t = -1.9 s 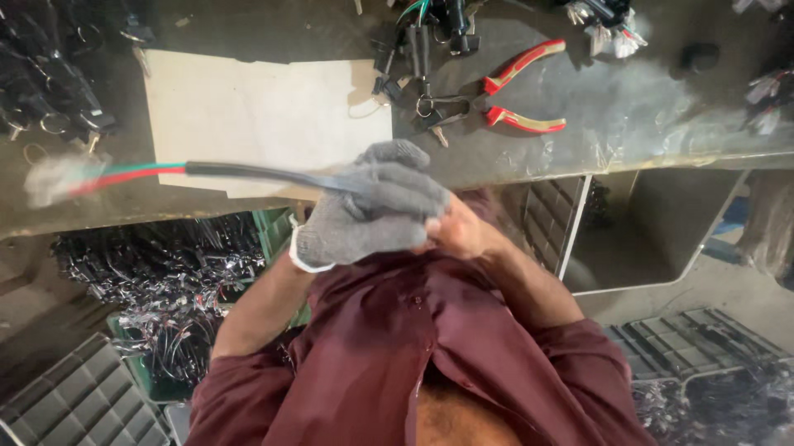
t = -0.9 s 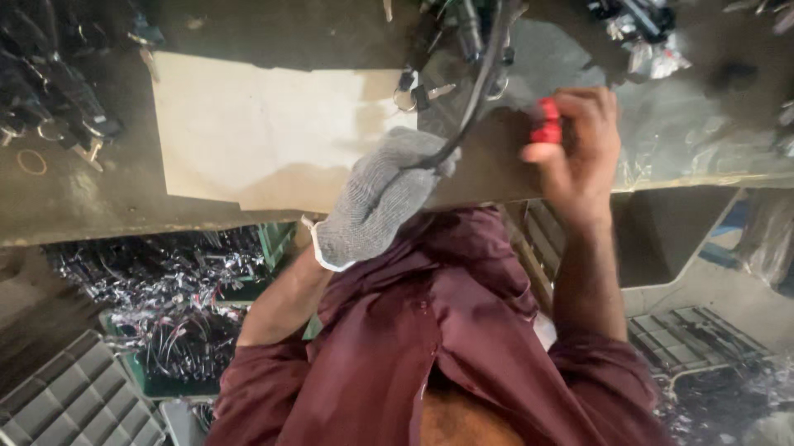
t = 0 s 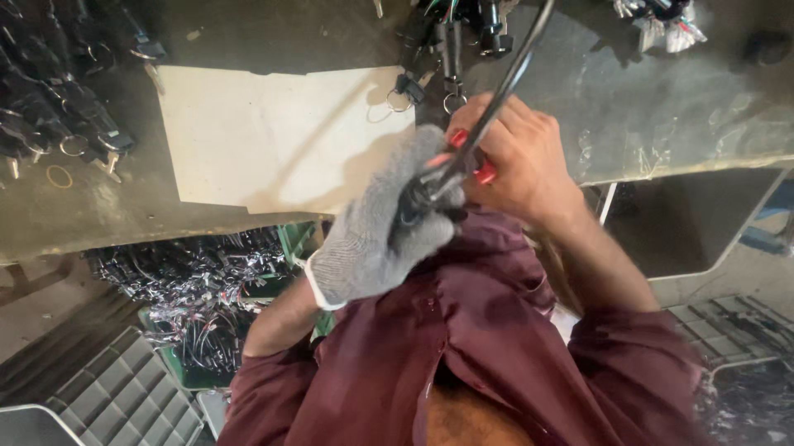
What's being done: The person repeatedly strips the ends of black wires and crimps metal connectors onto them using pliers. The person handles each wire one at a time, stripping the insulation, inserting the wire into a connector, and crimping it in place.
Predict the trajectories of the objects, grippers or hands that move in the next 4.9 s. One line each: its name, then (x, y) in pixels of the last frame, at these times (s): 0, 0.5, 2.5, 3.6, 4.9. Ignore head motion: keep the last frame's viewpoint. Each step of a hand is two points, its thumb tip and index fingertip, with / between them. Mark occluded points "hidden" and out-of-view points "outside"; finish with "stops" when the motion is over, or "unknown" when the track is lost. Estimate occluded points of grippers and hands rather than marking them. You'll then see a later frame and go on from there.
red and yellow pliers: (469, 161) (480, 177) (535, 115) stops
ignition switch with black cable: hidden hidden hidden (371, 199) (393, 190)
left hand: (442, 228)/(422, 140) (457, 218)/(418, 142) (373, 91)/(313, 9) (326, 206)/(376, 192) (443, 188)/(429, 161)
right hand: (451, 164)/(463, 138) (462, 179)/(471, 151) unknown

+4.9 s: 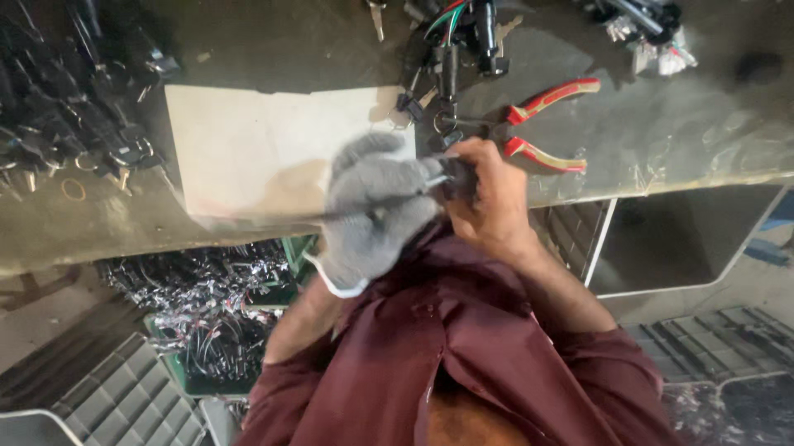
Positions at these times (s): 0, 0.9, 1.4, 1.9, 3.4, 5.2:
red and yellow pliers: (521, 130) (521, 130) (521, 130) (521, 130) (467, 190) (520, 129)
ignition switch with black cable: (385, 203) (366, 154) (353, 204) (417, 121) (446, 157) hidden
left hand: (432, 202)/(419, 176) (427, 194)/(416, 156) (433, 268)/(438, 230) (427, 180)/(435, 135) (442, 222)/(402, 152) (355, 134)/(296, 65)
right hand: (436, 197)/(451, 156) (431, 200)/(417, 187) (430, 248)/(398, 230) (434, 197)/(448, 139) (455, 193)/(470, 167) (536, 24)/(498, 7)

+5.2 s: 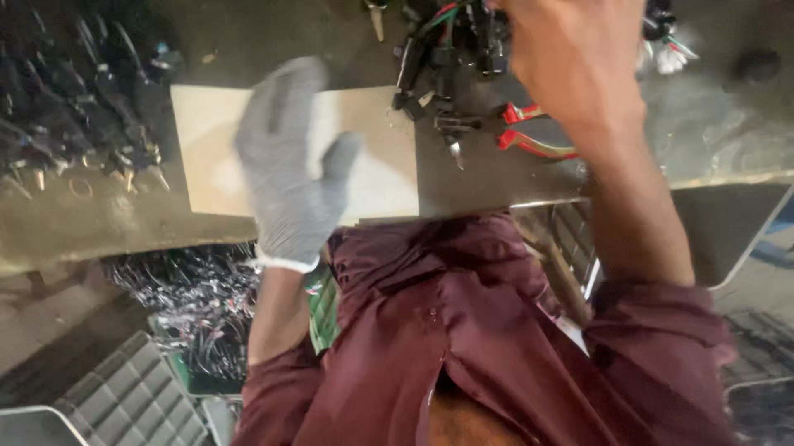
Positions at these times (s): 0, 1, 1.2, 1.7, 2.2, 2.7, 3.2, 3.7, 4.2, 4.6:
ignition switch with black cable: hidden (415, 243) (393, 187) (541, 299) (404, 114) (371, 201) (359, 165) (401, 143) (398, 201) (434, 130)
left hand: (353, 132)/(295, 63) (408, 184)/(421, 144) (338, 178)/(352, 150) (539, 312)/(542, 289) (388, 171)/(431, 149) (433, 208)/(414, 180) (449, 191)/(425, 159) (454, 198)/(442, 156) (448, 242)/(463, 204) (460, 188)/(467, 161)
right hand: (534, 21)/(495, 5) (447, 263)/(421, 218) (420, 206)/(427, 190) outside/(720, 245) (459, 178)/(449, 125) (445, 191)/(444, 156) (450, 189)/(448, 151) (463, 191)/(446, 179) (459, 228)/(412, 206) (461, 194)/(446, 163)

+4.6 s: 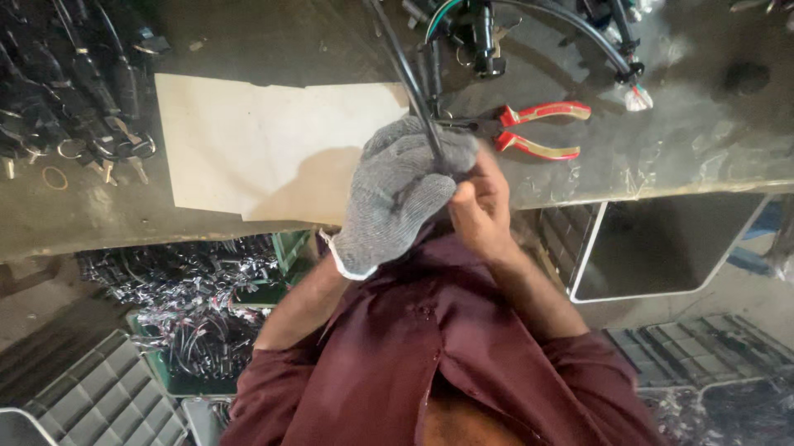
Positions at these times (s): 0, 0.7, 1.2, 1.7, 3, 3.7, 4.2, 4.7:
red and yellow pliers: (516, 129) (564, 137) (479, 181) (474, 182) hidden hidden (474, 160) (498, 129)
ignition switch with black cable: (428, 130) (478, 135) (492, 167) (463, 144) (499, 206) (502, 195) (404, 186) hidden
left hand: (454, 190)/(462, 163) (442, 203)/(446, 175) (450, 229)/(430, 142) (448, 214)/(409, 142) (451, 268)/(458, 186) (453, 257)/(460, 170) (391, 214)/(381, 145) (353, 130)/(297, 60)
right hand: (453, 195)/(438, 164) (512, 162)/(526, 134) (437, 172)/(474, 160) (461, 190)/(477, 151) (421, 190)/(456, 175) (444, 181)/(466, 163) (459, 165)/(482, 129) unknown

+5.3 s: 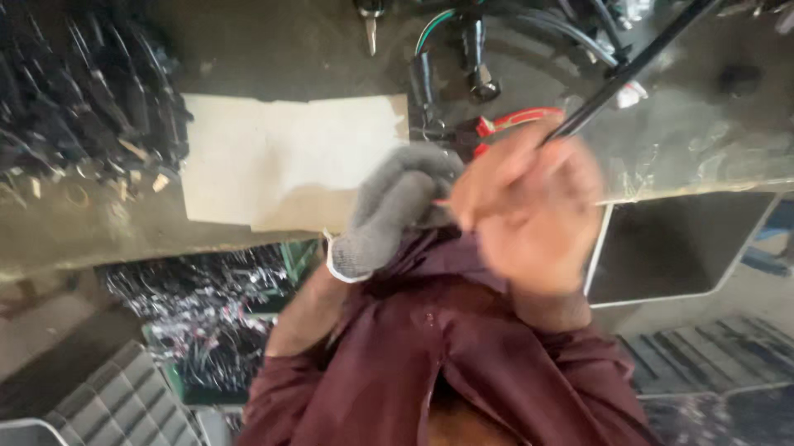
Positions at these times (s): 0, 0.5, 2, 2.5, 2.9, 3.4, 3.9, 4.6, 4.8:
red and yellow pliers: (494, 129) (494, 129) (494, 129) (494, 129) (494, 129) (494, 129) (494, 129) (454, 187) (460, 184)
ignition switch with black cable: (552, 139) (372, 235) (357, 206) (361, 163) (371, 175) (366, 188) (374, 130) (470, 177) (469, 176)
left hand: (436, 200)/(454, 182) (257, 223)/(330, 196) (407, 215)/(388, 185) (417, 206)/(408, 170) (427, 215)/(441, 170) (421, 232)/(429, 213) (386, 172)/(396, 148) (416, 196)/(423, 187) (418, 215)/(426, 167)
right hand: (517, 172)/(482, 190) (388, 239)/(405, 221) (435, 196)/(423, 163) (435, 195)/(423, 166) (437, 204)/(415, 192) (435, 227)/(397, 188) (436, 205)/(481, 136) (421, 184)/(446, 167) (417, 179)/(465, 167)

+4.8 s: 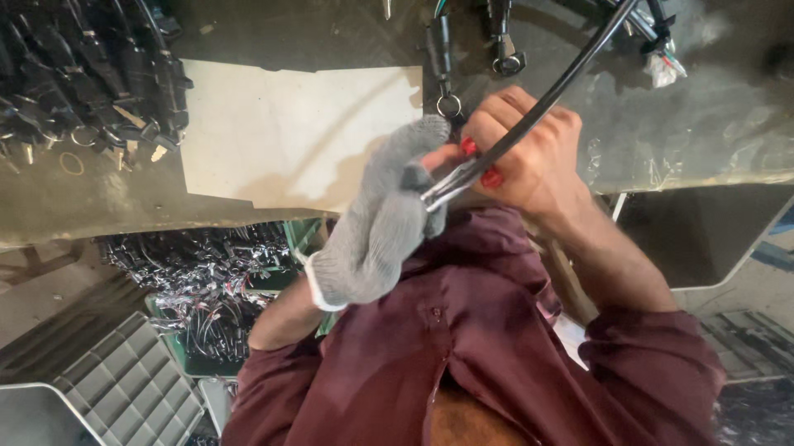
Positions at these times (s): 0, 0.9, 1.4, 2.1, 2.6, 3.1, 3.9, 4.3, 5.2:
red and yellow pliers: (479, 164) (484, 188) (468, 183) (485, 136) (498, 132) stops
ignition switch with black cable: (490, 155) (487, 147) (481, 135) (238, 133) hidden hidden hidden hidden hidden
ignition switch with black cable: (438, 31) (438, 31) (438, 31) (438, 31) (449, 111) (431, 184) (462, 231) (455, 210) (366, 206)
left hand: (433, 196)/(442, 145) (436, 198)/(417, 157) (443, 220)/(419, 145) (264, 120)/(197, 61) (427, 174)/(426, 105) (425, 165)/(444, 148) (495, 291)/(507, 279) (459, 230)/(474, 225) (439, 199)/(419, 176)
right hand: (432, 157)/(485, 146) (475, 191)/(488, 162) (448, 178)/(464, 156) (458, 160)/(490, 93) (503, 112)/(491, 94) (437, 216)/(406, 192) (610, 331)/(552, 309) (580, 167)/(593, 171) (460, 179)/(446, 143)

